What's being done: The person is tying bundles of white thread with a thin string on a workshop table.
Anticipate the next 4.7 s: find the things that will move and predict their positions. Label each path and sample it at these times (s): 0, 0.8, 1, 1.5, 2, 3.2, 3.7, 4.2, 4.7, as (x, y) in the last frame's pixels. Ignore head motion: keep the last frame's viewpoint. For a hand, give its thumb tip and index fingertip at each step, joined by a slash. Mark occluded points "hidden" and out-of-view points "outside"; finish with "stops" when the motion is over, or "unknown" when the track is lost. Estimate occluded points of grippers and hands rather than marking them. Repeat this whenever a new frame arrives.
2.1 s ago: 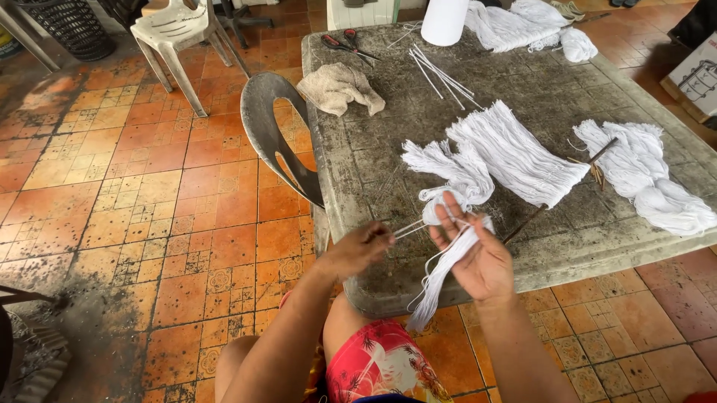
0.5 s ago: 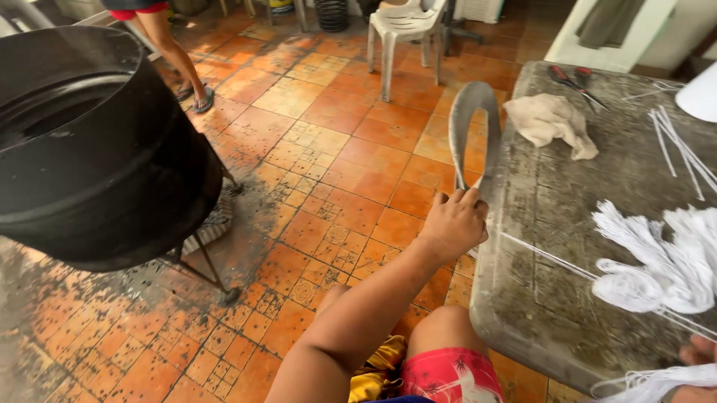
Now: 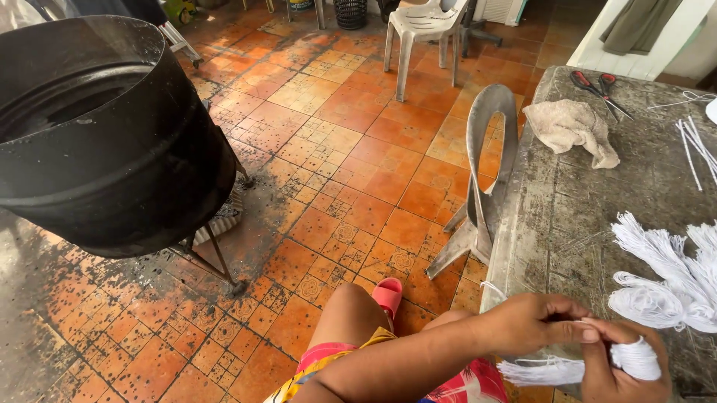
white thread bundle: (599, 365) (579, 373) (613, 372) (611, 377) (616, 378) outside (678, 360) (625, 348) (578, 328)
thin white string: (566, 320) (588, 331) (596, 335) (595, 338) (588, 323) (700, 386) hidden hidden hidden
thin white string: hidden hidden hidden hidden hidden hidden (627, 271) (506, 254) (532, 293)
left hand: (592, 336)/(596, 325) (585, 327)/(585, 320) (581, 336)/(586, 329) (591, 347)/(592, 340) (582, 333)/(581, 329) (601, 303)/(605, 304) (607, 262)/(610, 266) (504, 240)/(505, 242) (531, 279)/(539, 279)
right hand: (592, 325)/(592, 328) (585, 344)/(591, 338) (603, 346)/(599, 338) (595, 345)/(604, 349) (605, 347)/(612, 343) outside (700, 331)/(699, 303) (582, 308)/(574, 297) (537, 289)/(548, 287)

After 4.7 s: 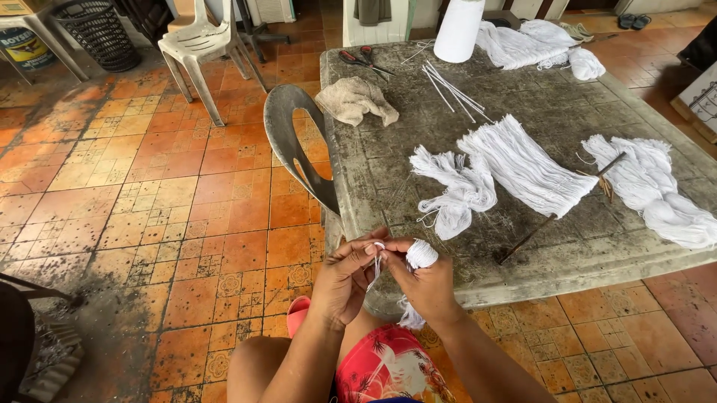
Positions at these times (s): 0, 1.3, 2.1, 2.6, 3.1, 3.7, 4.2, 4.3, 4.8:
white thread bundle: (418, 266) (536, 271) (472, 287) (500, 283) (502, 281) (568, 266) (447, 280) (450, 278) (434, 295)
thin white string: (378, 257) (336, 158) (432, 246) (437, 251) (439, 255) (457, 252) (412, 268) (412, 268) (412, 261)
left hand: (372, 246)/(379, 242) (400, 160)/(399, 151) (388, 251)/(382, 260) (371, 240)/(371, 238) (373, 259)/(368, 260) (372, 259)/(368, 257) (419, 272)/(422, 264) (414, 272)/(415, 271) (406, 261)/(406, 260)
right hand: (379, 252)/(385, 246) (505, 259)/(498, 257) (495, 244)/(489, 247) (524, 250)/(516, 254) (524, 251)/(516, 254) (541, 250)/(544, 247) (424, 269)/(422, 262) stops

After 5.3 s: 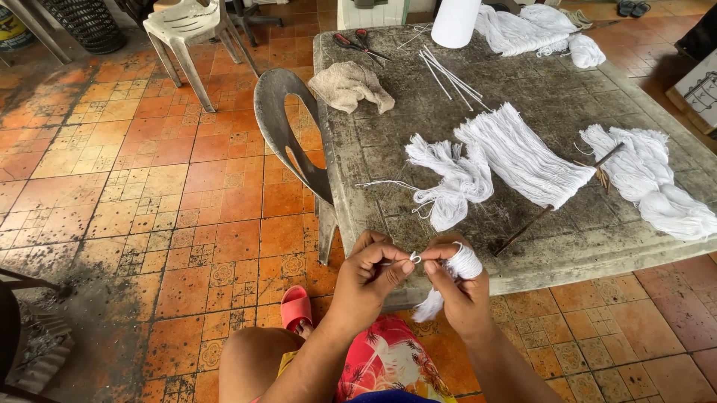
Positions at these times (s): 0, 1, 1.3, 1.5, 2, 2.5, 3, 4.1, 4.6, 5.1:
white thread bundle: (455, 272) (518, 240) (492, 257) (480, 251) (410, 267) (458, 263) (505, 287) (489, 284) (483, 272) (443, 283)
thin white string: (414, 257) (467, 254) (463, 252) hidden hidden hidden hidden hidden hidden hidden
thin white string: hidden hidden (378, 184) (300, 192) (394, 224) (419, 238) (440, 245) (427, 242) (394, 265) (400, 274)
left hand: (411, 265)/(410, 263) (425, 219)/(421, 213) (345, 185)/(352, 185) (245, 175)/(249, 179) (394, 220)/(392, 224) (404, 246)/(396, 256) (362, 226)/(363, 221) (365, 220)/(362, 215) (346, 235)/(345, 231) (400, 278)/(402, 275)
right hand: (425, 264)/(425, 257) (506, 218)/(522, 187) (476, 232)/(479, 206) (452, 239)/(453, 215) (393, 247)/(388, 233) (457, 225)/(450, 227) (522, 255)/(516, 260) (501, 258)/(501, 255) (447, 269)/(450, 262) (410, 278)/(408, 271)

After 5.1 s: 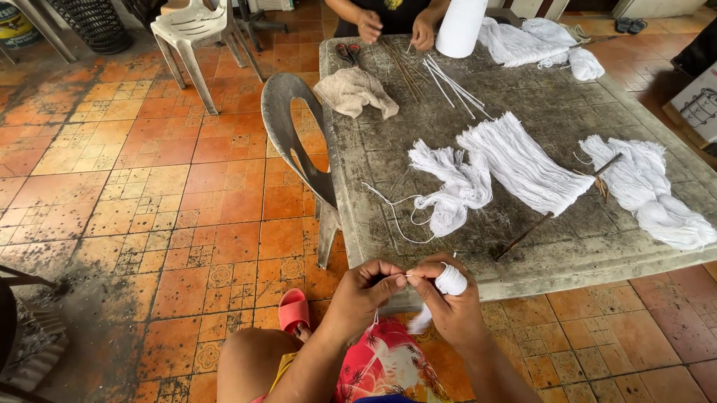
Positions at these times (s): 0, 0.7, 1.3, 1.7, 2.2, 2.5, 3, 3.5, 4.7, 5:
white thread bundle: (447, 285) (440, 283) (446, 285) (421, 304) (544, 272) (467, 257) (483, 263) (541, 268) (528, 268) (531, 303)
thin white string: (395, 218) (395, 218) (395, 218) (395, 218) (395, 218) (396, 205) (454, 251) (448, 254) (439, 252) (456, 247)
left hand: (404, 279)/(406, 276) (397, 278)/(395, 274) (407, 281)/(404, 284) (411, 275)/(417, 277) (407, 226)/(411, 223) (431, 248)/(425, 244) (452, 257)/(448, 255) (364, 221)/(362, 219) (369, 240)/(365, 238) (375, 243)/(362, 229)
right hand: (414, 280)/(412, 273) (411, 284)/(407, 281) (422, 276)/(420, 277) (407, 332)/(405, 327) (523, 263)/(523, 232) (453, 257)/(451, 226) (461, 251)/(457, 245) (515, 255)/(512, 259) (506, 257)/(501, 264) (559, 261)/(550, 262)

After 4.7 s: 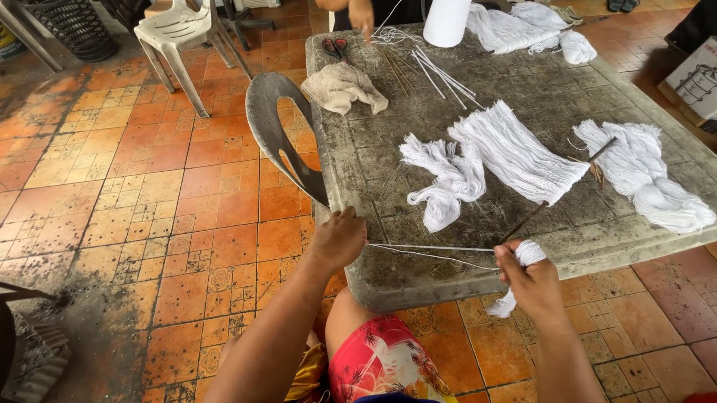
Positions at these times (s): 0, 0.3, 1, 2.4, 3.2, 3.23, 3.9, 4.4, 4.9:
white thread bundle: (523, 262) (527, 299) (454, 288) (389, 348) (435, 289) (435, 289) (418, 306) (483, 309) (487, 238)
thin white string: (431, 251) (447, 247) (412, 269) (399, 325) (389, 294) (390, 293) (407, 288) (462, 281) hidden
left hand: (362, 240)/(357, 239) (367, 244)/(354, 230) (373, 253)/(387, 234) (404, 306)/(407, 299) (394, 293)/(393, 295) (394, 292)/(394, 294) (397, 286)/(401, 286) (408, 284)/(412, 285) (424, 205)/(429, 200)
right hand: (501, 252)/(496, 259) (554, 254)/(544, 256) (439, 267)/(438, 258) (403, 293)/(386, 292) (403, 285)/(405, 280) (403, 285)/(405, 283) (441, 278)/(434, 275) (520, 302)/(531, 282) (446, 221)/(482, 180)

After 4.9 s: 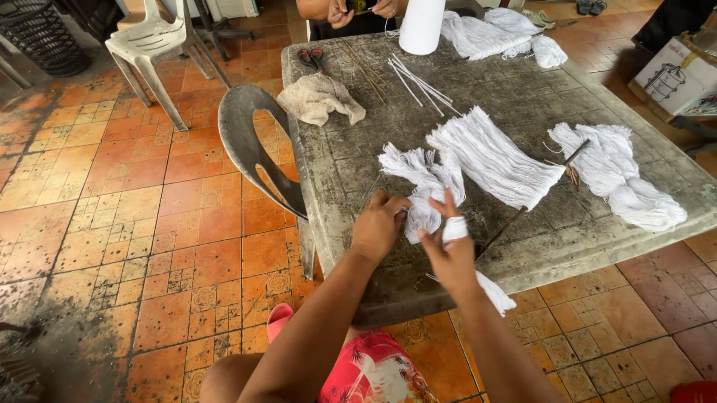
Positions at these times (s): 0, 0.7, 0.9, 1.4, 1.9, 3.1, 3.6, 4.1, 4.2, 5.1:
white thread bundle: (462, 246) (447, 244) (449, 250) (420, 275) (430, 285) (505, 295) (473, 294) (497, 303) (502, 300) (428, 297)
thin white string: hidden (213, 254) (219, 231) (394, 249) (405, 255) (431, 261) (421, 250) (441, 251) (441, 250) (382, 290)
left hand: (401, 214)/(406, 209) (169, 217)/(167, 224) (298, 227)/(299, 228) (388, 252)/(388, 256) (387, 264)/(384, 274) (379, 255)/(371, 259) (355, 219)/(352, 227) (360, 232)/(350, 223) (364, 234)/(351, 220) (383, 294)/(383, 285)
right hand: (421, 231)/(454, 188) (415, 231)/(433, 194) (412, 236)/(416, 221) (396, 260)/(397, 252) (426, 249)/(422, 252) (528, 261)/(524, 260) (496, 260)/(488, 260) (522, 281)/(519, 274) (526, 283)/(526, 274) (393, 287)/(388, 284)

